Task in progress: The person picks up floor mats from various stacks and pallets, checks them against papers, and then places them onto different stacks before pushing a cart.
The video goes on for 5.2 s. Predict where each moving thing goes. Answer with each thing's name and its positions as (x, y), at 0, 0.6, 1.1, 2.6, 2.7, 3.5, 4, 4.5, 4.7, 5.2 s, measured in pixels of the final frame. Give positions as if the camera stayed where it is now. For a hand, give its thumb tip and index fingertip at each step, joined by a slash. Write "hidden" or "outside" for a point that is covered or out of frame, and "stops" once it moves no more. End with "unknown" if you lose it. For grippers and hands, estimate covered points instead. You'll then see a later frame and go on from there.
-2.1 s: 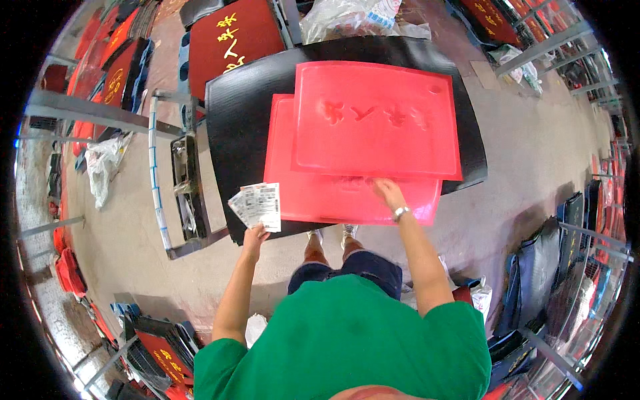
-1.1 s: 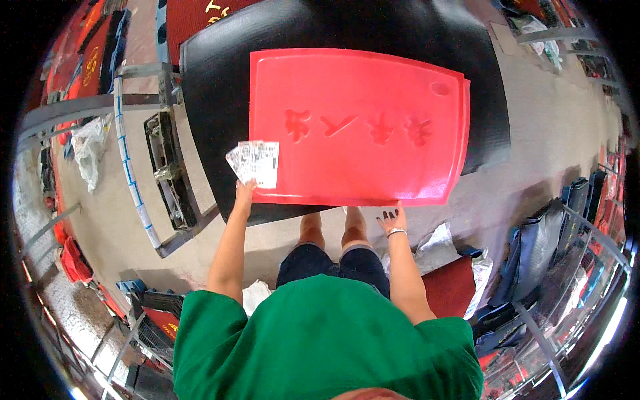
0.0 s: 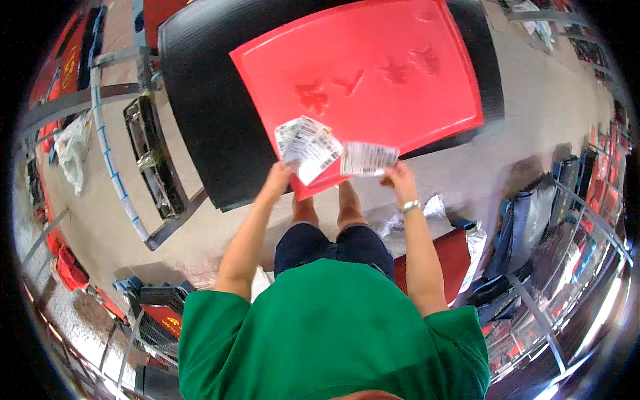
bunch of white shipping labels: (307, 147) (275, 129) (273, 151) (244, 181) (251, 200) (168, 310) (128, 295) (91, 268) (81, 264) (62, 246)
single white shipping label: (369, 159) (374, 174) (367, 178) (367, 178) (367, 178) (367, 178) hidden hidden hidden hidden
left hand: (296, 162)/(301, 161) (260, 142)/(263, 141) (265, 164)/(266, 161) (259, 207)/(268, 204) (272, 227)/(281, 221) (188, 324)/(192, 312) (140, 306)/(138, 297) (97, 281)/(98, 273) (86, 275)/(87, 268) (64, 254)/(66, 247)
right hand: (384, 171)/(381, 167) (367, 162)/(366, 162) (404, 163)/(404, 161) (362, 189)/(359, 183) (358, 203)/(353, 197) (176, 307)/(178, 307) (123, 279)/(122, 276) (83, 251)/(84, 249) (73, 251)/(74, 249) (59, 236)/(60, 234)

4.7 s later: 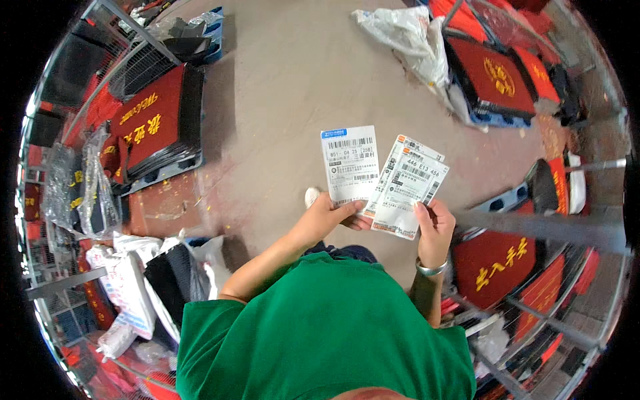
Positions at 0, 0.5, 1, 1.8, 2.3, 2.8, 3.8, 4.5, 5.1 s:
bunch of white shipping labels: (378, 177) (386, 47) outside outside outside outside outside outside outside
red mat with gold lettering: hidden hidden (441, 3) (441, 3) (441, 3) (441, 3) (441, 3) (429, 1) outside
left hand: (360, 203)/(365, 200) (380, 50)/(386, 64) outside outside outside outside outside outside outside
right hand: (419, 208)/(417, 203) (413, 64)/(413, 70) outside outside outside outside (404, 2)/(401, 2) (414, 1)/(412, 3) outside

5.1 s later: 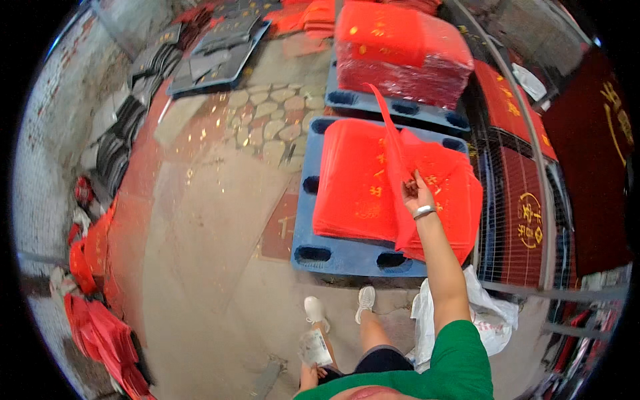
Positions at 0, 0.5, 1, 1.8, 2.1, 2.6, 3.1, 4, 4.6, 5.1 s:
bunch of white shipping labels: (316, 348) (359, 340) outside hidden outside outside outside outside hidden hidden
red mat with gold lettering: (397, 165) outside hidden hidden hidden outside outside outside outside hidden
left hand: (316, 363)/(323, 369) (344, 358)/(353, 365) outside unknown
right hand: (416, 175)/(415, 184) (404, 399)/(405, 391) outside unknown

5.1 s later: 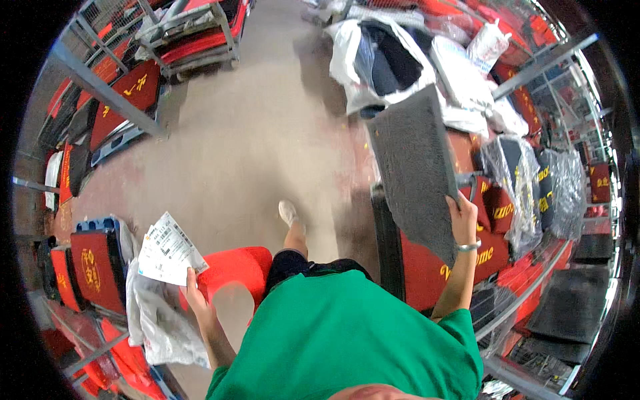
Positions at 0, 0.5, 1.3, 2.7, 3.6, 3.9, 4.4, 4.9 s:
bunch of white shipping labels: (169, 251) (178, 100) (217, 20) outside (228, 24) (228, 18) (233, 14) (235, 6)
red mat with gold lettering: (235, 272) (246, 113) (238, 19) outside (208, 16) (211, 11) (214, 4) (217, 4)
gray mat with gold lettering: (415, 170) (360, 57) outside outside (242, 2) (242, 0) hidden hidden
left hand: (193, 274)/(185, 263) (189, 110)/(192, 110) (226, 19)/(228, 24) outside (235, 20)/(236, 22) (236, 14)/(235, 15) (240, 9)/(241, 11) (242, 0)/(242, 4)
right hand: (449, 202)/(450, 195) (427, 72)/(429, 67) outside outside outside outside outside outside

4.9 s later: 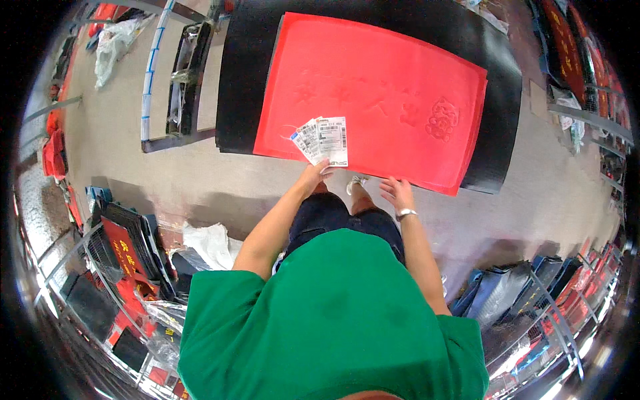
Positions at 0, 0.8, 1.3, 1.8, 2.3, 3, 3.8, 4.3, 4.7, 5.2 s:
bunch of white shipping labels: (322, 141) (336, 118) (331, 147) (307, 144) (273, 110) (314, 147) (246, 179) (194, 166) (314, 197) (459, 259)
red mat with gold lettering: (372, 100) (369, 94) (365, 97) (365, 97) (374, 98) (386, 92) stops
single white shipping label: hidden hidden hidden (368, 134) (332, 201) (358, 172) (358, 172) (358, 172) (358, 172) hidden
left hand: (326, 159)/(330, 156) (341, 142)/(348, 138) (334, 167)/(341, 167) (313, 161)/(315, 159) (269, 132)/(270, 133) (329, 181)/(331, 187) (264, 217)/(275, 213) (203, 188)/(209, 196) (303, 214)/(303, 216) (448, 266)/(442, 261)
right hand: (395, 178)/(395, 172) (373, 203)/(371, 204) (368, 171)/(371, 167) (391, 132)/(395, 126) (355, 202)/(357, 205) (384, 193)/(379, 193) (388, 185)/(389, 192) (334, 224)/(335, 224) (354, 253)/(355, 252) (425, 269)/(425, 266)

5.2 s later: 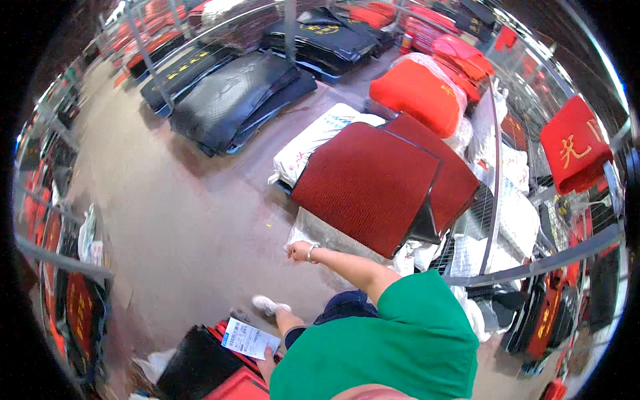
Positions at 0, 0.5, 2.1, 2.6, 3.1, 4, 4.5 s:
bunch of white shipping labels: (250, 339) (152, 196) hidden hidden hidden (428, 6) (429, 5)
left hand: (264, 344)/(268, 343) (158, 205)/(164, 210) unknown
right hand: (295, 256)/(294, 256) (357, 287)/(360, 288) (387, 84)/(387, 85) (390, 95)/(394, 98) (433, 61)/(433, 63) (451, 40)/(451, 42) (462, 44)/(466, 45)

